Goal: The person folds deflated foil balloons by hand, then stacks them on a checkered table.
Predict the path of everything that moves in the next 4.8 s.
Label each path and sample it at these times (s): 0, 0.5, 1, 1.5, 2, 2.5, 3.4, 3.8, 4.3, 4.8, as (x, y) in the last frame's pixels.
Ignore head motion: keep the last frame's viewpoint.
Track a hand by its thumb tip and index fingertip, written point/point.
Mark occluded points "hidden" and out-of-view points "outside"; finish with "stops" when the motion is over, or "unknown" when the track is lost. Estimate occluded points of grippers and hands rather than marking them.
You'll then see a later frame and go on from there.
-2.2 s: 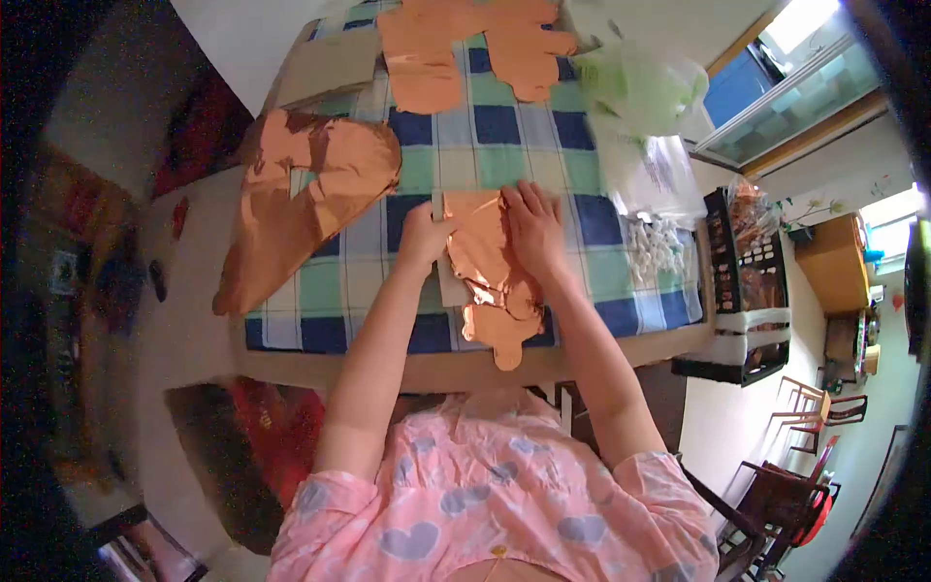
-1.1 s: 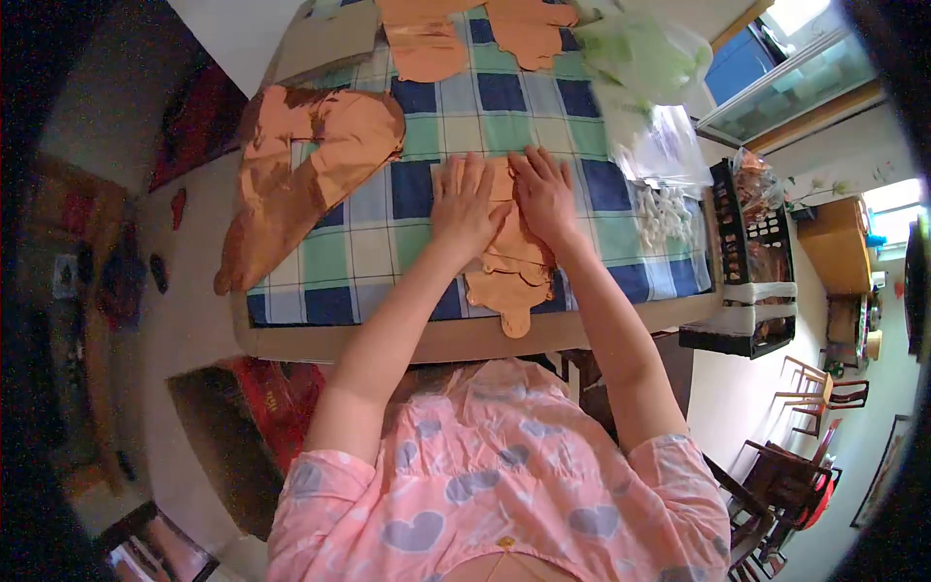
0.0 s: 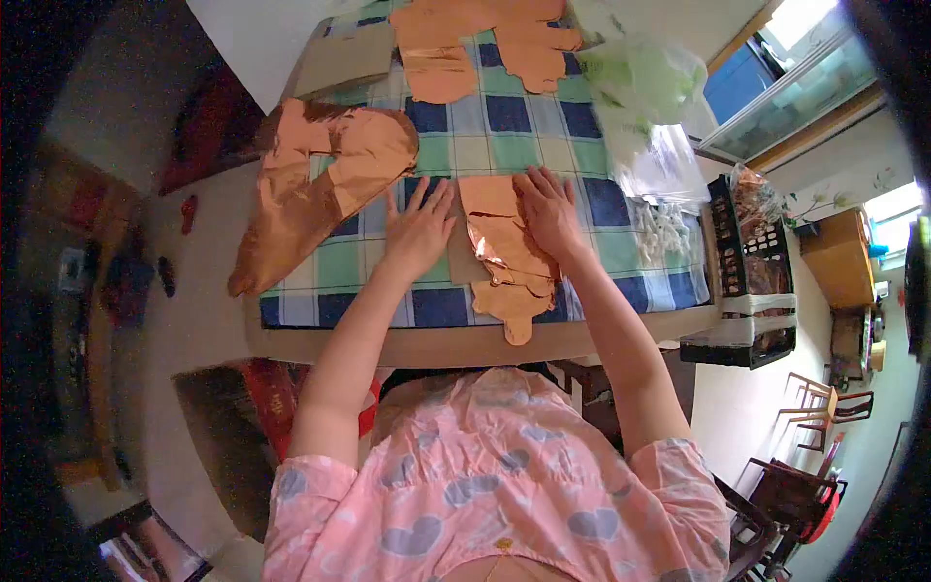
folded rose-gold foil balloon: (505, 244) (512, 244) (507, 244) (514, 249) (510, 244) (505, 236) (500, 207) (504, 208) (494, 207) (495, 209)
brown cardboard sheet: (460, 244) (472, 261) (518, 240) (558, 221) (589, 223) (587, 232) (596, 222) stops
left hand: (449, 218)/(446, 189) (493, 216)/(483, 179) (483, 219)/(473, 182) (485, 221)/(474, 183) (483, 218)/(470, 182) (478, 211)/(466, 175) (476, 186)/(464, 152) (473, 185)/(464, 152) (469, 182)/(465, 153) (465, 198)/(476, 188)
right hand: (528, 204)/(522, 176) (530, 205)/(524, 177) (531, 201)/(525, 179) (566, 209)/(574, 208) (548, 215)/(554, 217) (583, 189)/(587, 179) (514, 173)/(518, 151) (539, 260)/(543, 229) (500, 195)/(497, 168) (502, 200)/(499, 169)

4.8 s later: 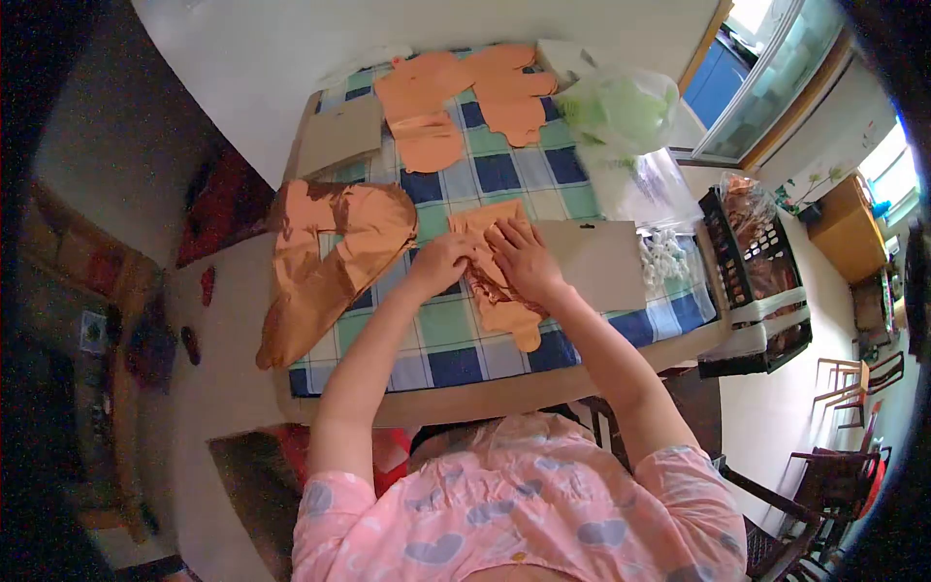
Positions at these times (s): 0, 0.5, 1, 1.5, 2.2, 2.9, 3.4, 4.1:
folded rose-gold foil balloon: (495, 269) (495, 269) (493, 269) (494, 271) (494, 269) (501, 268) (490, 251) (495, 239)
brown cardboard sheet: (594, 266) (594, 266) (594, 266) (594, 266) (594, 266) (590, 273) (567, 298) (499, 314)
left hand: (465, 263)/(475, 252) (477, 269)/(482, 253) (492, 308)/(496, 277) (493, 308)/(495, 276) (472, 291)/(468, 267) (490, 293)/(488, 264) (489, 297)/(487, 271) (476, 296)/(482, 270)
right hand: (500, 260)/(493, 230) (496, 259)/(493, 231) (497, 258)/(491, 231) (518, 286)/(498, 259) (516, 288)/(497, 263) (579, 229)/(582, 221) (565, 247)/(562, 238) (509, 322)/(498, 295)

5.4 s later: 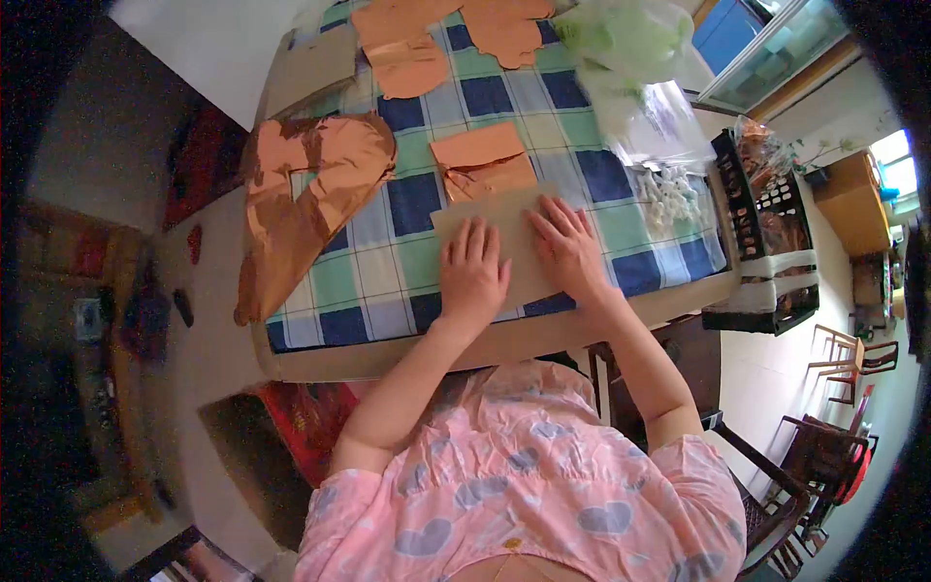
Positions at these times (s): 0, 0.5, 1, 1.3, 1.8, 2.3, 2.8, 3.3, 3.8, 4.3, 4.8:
folded rose-gold foil balloon: (484, 166) (484, 167) (486, 164) (485, 163) (485, 167) (495, 159) (512, 239) (502, 247) (497, 245) stops
brown cardboard sheet: (512, 253) (507, 256) (504, 254) (511, 253) (504, 259) (512, 258) (508, 287) (498, 296) stops
left hand: (503, 261)/(491, 229) (446, 191)/(428, 175) (474, 179)/(464, 174) (469, 182)/(462, 173) (470, 185)/(464, 174) (476, 192)/(470, 180) (460, 248)/(466, 236) (456, 243)/(459, 213) (448, 255)/(454, 240) (452, 240)/(450, 242) (467, 245)/(462, 257)
right hand: (538, 244)/(532, 213) (544, 242)/(535, 215) (546, 240)/(536, 212) (553, 183)/(546, 162) (536, 259)/(525, 230) (532, 257)/(524, 227) (539, 256)/(533, 231) (497, 219)/(486, 193) (500, 239)/(488, 205) stops

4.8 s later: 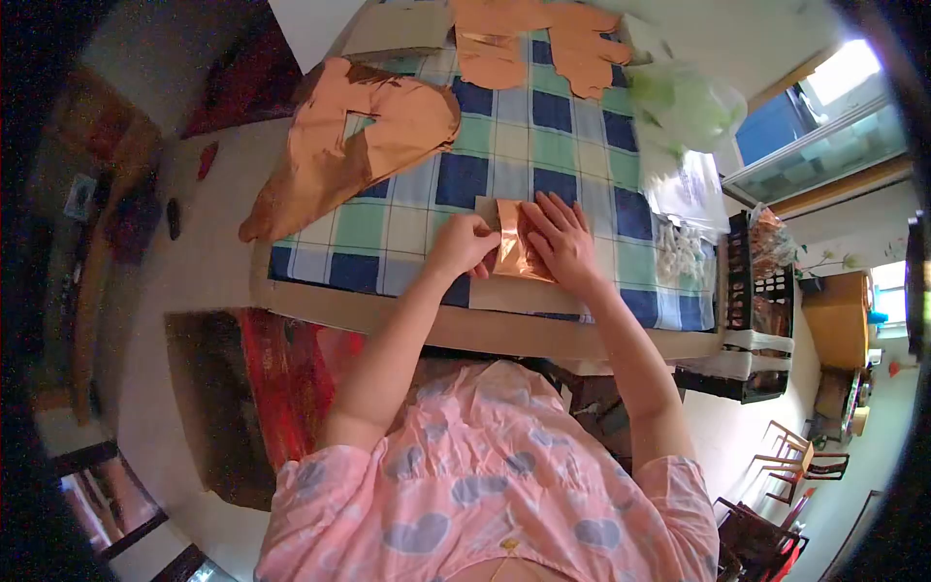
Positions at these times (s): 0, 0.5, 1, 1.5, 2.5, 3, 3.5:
left hand: (503, 232)/(493, 242) (509, 225)/(498, 236) (499, 227)/(496, 245) (511, 224)/(500, 239) (514, 291)/(503, 250) stops
right hand: (535, 234)/(528, 203) (530, 238)/(528, 207) (531, 236)/(526, 204) (530, 237)/(526, 204) (530, 238)/(527, 205) (511, 234)/(498, 211) (506, 221)/(497, 189)

